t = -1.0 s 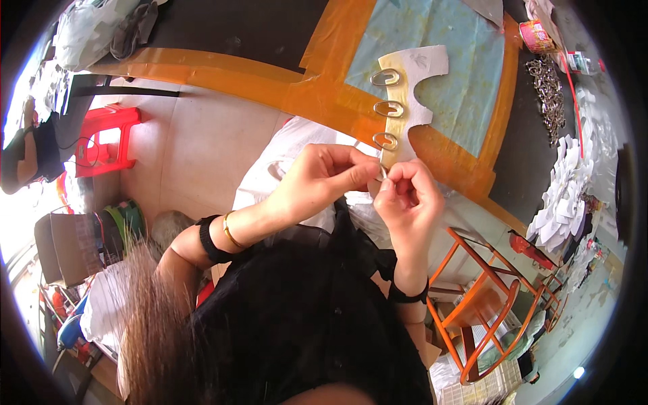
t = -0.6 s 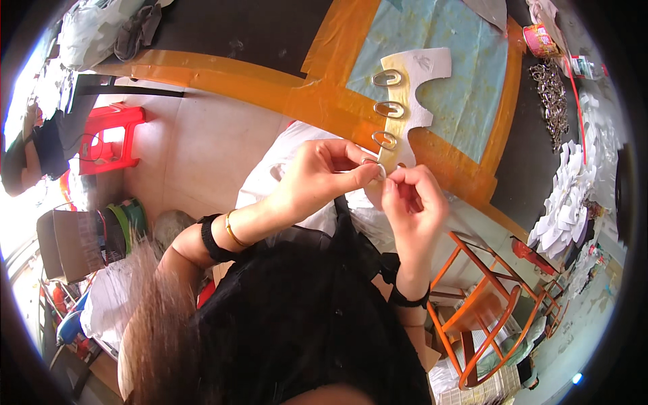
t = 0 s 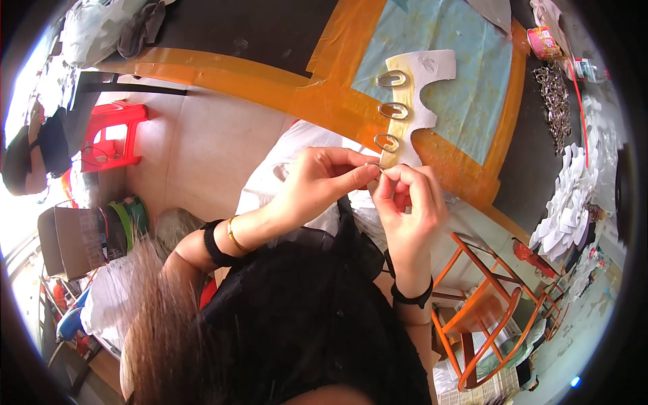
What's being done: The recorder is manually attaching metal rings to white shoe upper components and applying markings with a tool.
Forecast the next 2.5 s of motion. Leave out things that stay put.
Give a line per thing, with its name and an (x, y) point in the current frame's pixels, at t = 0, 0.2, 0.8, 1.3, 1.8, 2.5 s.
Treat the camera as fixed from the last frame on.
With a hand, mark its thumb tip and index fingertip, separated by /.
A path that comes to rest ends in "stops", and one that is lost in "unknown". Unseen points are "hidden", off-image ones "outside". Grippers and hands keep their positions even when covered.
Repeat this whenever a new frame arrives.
white shoe upper with metal rings: (407, 116) (405, 116) (404, 119) (405, 120) (553, 104) (495, 5)
left hand: (373, 171)/(378, 166) (373, 174)/(377, 168) (370, 178)/(370, 169) (365, 171)/(369, 161) (530, 104)/(515, 69) (506, 1)/outside
right hand: (381, 180)/(390, 175) (385, 176)/(393, 173) (382, 170)/(390, 168) (384, 174)/(395, 158) (541, 105)/(562, 104) (520, 14)/(531, 14)

